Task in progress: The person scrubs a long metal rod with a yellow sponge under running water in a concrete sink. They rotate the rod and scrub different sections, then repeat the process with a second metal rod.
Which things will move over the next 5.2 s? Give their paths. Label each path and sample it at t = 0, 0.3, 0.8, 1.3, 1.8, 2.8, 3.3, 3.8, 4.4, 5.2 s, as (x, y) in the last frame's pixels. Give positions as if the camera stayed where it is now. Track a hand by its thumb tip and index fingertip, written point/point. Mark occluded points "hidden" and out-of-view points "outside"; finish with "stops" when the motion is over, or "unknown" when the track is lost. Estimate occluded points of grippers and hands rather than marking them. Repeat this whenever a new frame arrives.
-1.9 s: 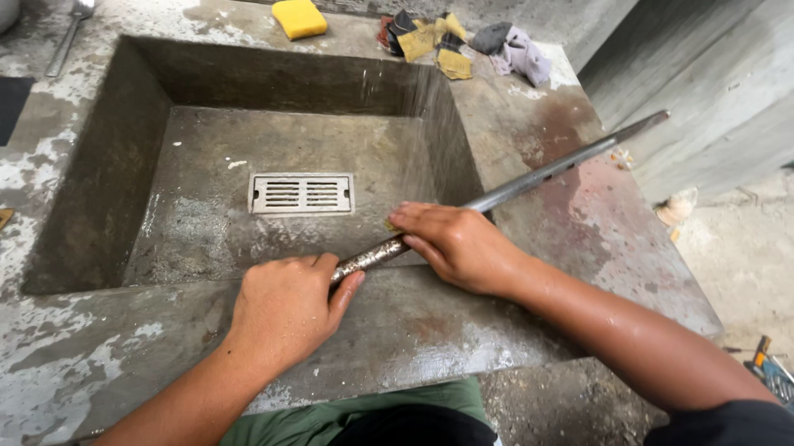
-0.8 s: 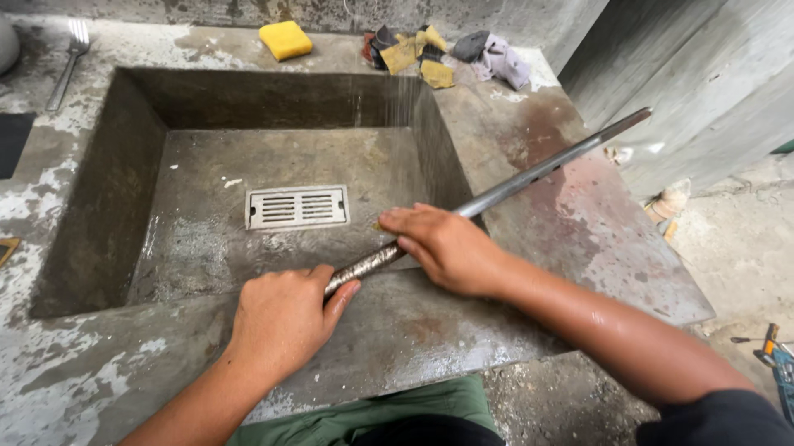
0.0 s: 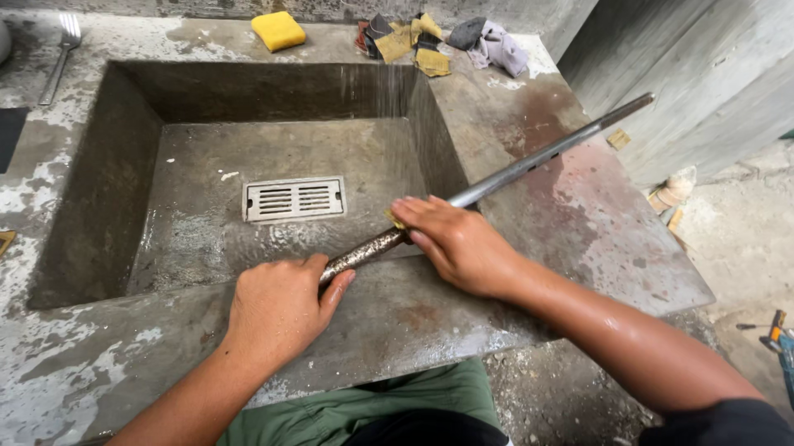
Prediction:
long metal rod: (469, 197) (467, 198) (464, 197) (461, 196) (464, 196) (479, 187) (490, 176) (479, 184) (476, 179) (488, 176)
yellow-backed black sandpaper piece: (397, 218) (407, 240) (402, 236) (405, 240) (404, 233) (453, 187) hidden hidden hidden (442, 175)
left hand: (348, 278)/(314, 285) (351, 276)/(317, 282) (351, 273)/(316, 280) (348, 272)/(316, 278) (350, 272)/(315, 281) (343, 275)/(324, 265) (332, 260)/(321, 264) (334, 271)/(307, 268) (330, 270)/(301, 263) (339, 269)/(320, 259)
right hand: (415, 235)/(395, 203) (422, 264)/(403, 228) (425, 262)/(403, 228) (424, 265)/(404, 230) (426, 259)/(403, 223) (479, 213)/(462, 189) (455, 234)/(438, 203) (442, 244)/(425, 213) (450, 216)/(432, 191) (453, 168)/(440, 163)

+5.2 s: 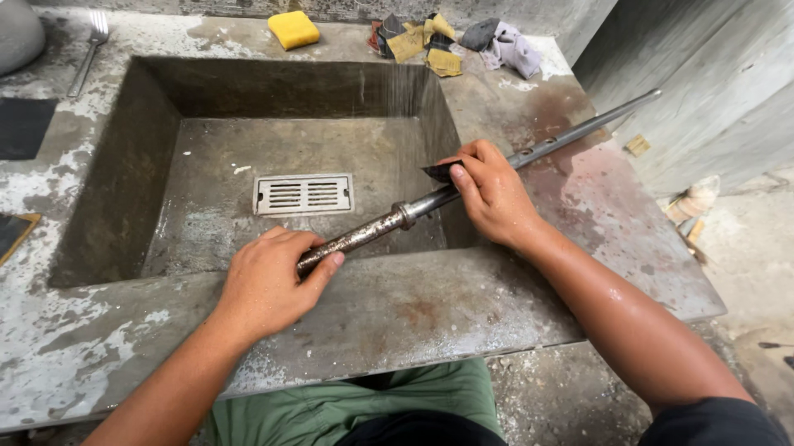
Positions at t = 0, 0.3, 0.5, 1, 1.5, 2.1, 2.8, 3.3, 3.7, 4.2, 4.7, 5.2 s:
long metal rod: (488, 175) (504, 177) (520, 175) (513, 175) (516, 174) (521, 170) stops
yellow-backed black sandpaper piece: (442, 172) (439, 171) (417, 196) (424, 208) (418, 225) (438, 222) (401, 233) (418, 225) (408, 230) (420, 220) (419, 212) (439, 210)
left hand: (338, 260)/(320, 251) (352, 262)/(338, 256) (379, 255)/(364, 243) (422, 205)/(420, 190) (406, 250)/(413, 218) (420, 249)/(431, 220) (381, 264)/(397, 232) (402, 253)/(413, 225) (391, 257)/(406, 228) (409, 245)/(418, 219) (399, 242)/(413, 213) (420, 240)/(435, 214)
right hand: (453, 165)/(440, 160) (459, 166)/(457, 156) (439, 190)/(440, 179) (436, 197)/(432, 190) (440, 187)/(450, 204) (444, 187)/(455, 204) stops

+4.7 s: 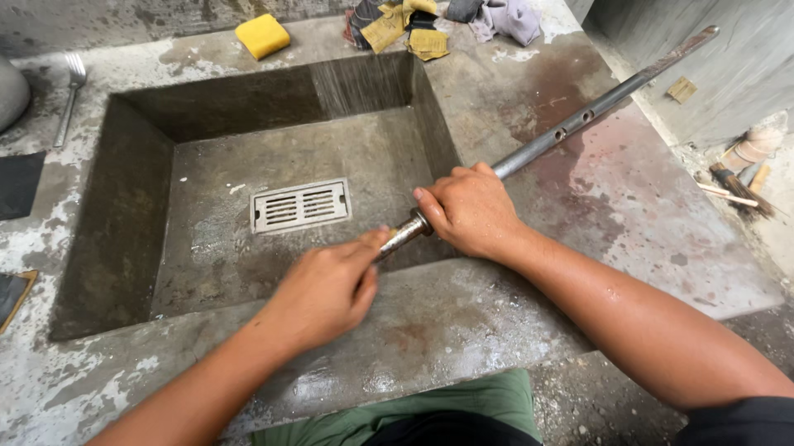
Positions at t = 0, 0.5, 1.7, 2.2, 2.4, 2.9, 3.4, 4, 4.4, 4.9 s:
yellow-backed black sandpaper piece: (390, 234) (411, 231) (394, 248) (390, 253) (426, 228) (425, 232) (423, 228) (417, 233) (418, 221) (415, 223)
left hand: (370, 271)/(384, 236) (392, 267)/(407, 236) (378, 279)/(394, 250) (370, 284)/(388, 257) (407, 259)/(424, 230) (405, 259)/(420, 235) (404, 259)/(419, 231) (399, 259)/(414, 237) (404, 250)/(418, 225) (402, 251)/(414, 227)
right hand: (416, 197)/(437, 216) (419, 195)/(440, 216) (423, 200)/(441, 217) (437, 187)/(451, 200) (440, 179)/(443, 171) (438, 183)/(442, 177) (437, 179)/(439, 177) (436, 177)/(439, 176) (436, 175)/(436, 175) (433, 174)/(432, 177)

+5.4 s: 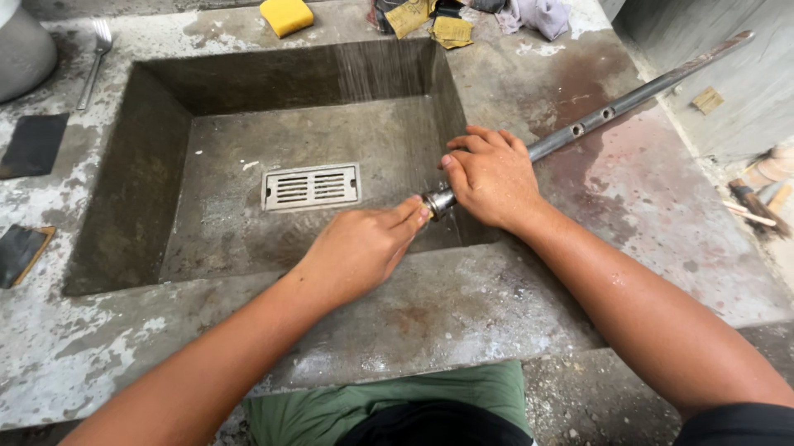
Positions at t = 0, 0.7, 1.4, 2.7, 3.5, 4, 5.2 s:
yellow-backed black sandpaper piece: (426, 211) (383, 235) hidden (389, 241) (409, 217) (408, 216) (368, 239)
left hand: (411, 237)/(424, 213) (363, 264)/(385, 234) (395, 244)/(407, 221) (374, 264)/(391, 239) (418, 226)/(410, 208) (414, 228)/(405, 211) (382, 249)/(366, 233)

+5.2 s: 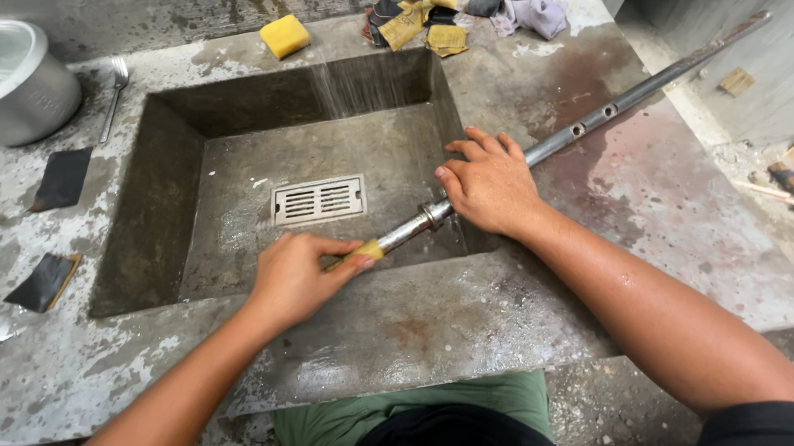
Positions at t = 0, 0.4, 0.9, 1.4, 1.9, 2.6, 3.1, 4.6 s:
yellow-backed black sandpaper piece: (361, 254) (370, 250) (358, 254) (358, 255) (363, 252) (403, 233) (408, 232) (392, 250)
left hand: (374, 264)/(360, 248) (380, 261)/(368, 244) (366, 270)/(357, 251) (370, 267)/(359, 251) (379, 265)/(366, 245) (417, 243)/(402, 228) (422, 242)/(408, 228) (408, 263)/(390, 248)
right hand: (442, 177)/(446, 175) (443, 175)/(448, 174) (441, 175)/(444, 173) (440, 177)/(443, 176) (442, 179)/(446, 175) (445, 179)/(449, 179) (446, 180)/(450, 180) (459, 196)/(448, 180)

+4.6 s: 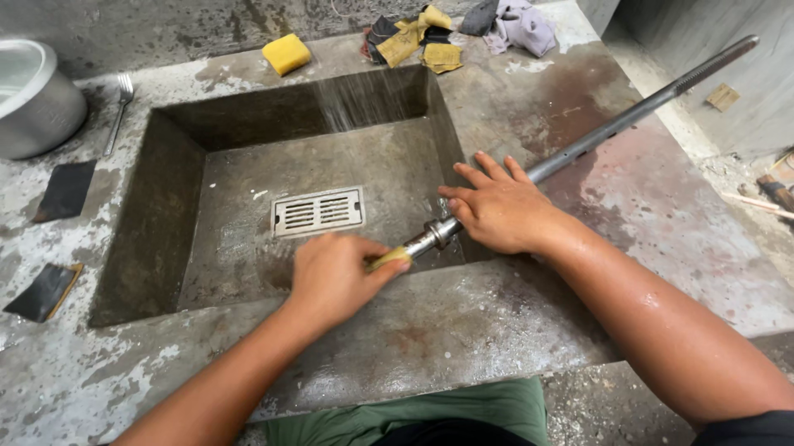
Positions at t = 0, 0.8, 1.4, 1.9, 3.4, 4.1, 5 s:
yellow-backed black sandpaper piece: (391, 258) (423, 241) (423, 244) (421, 239) (418, 242) (412, 257) (429, 240)
left hand: (406, 270)/(389, 256) (431, 247)/(419, 253) (431, 261)/(419, 257) (420, 261)/(405, 253) (412, 261)/(402, 226) (406, 274)/(409, 247) (417, 259)/(420, 243)

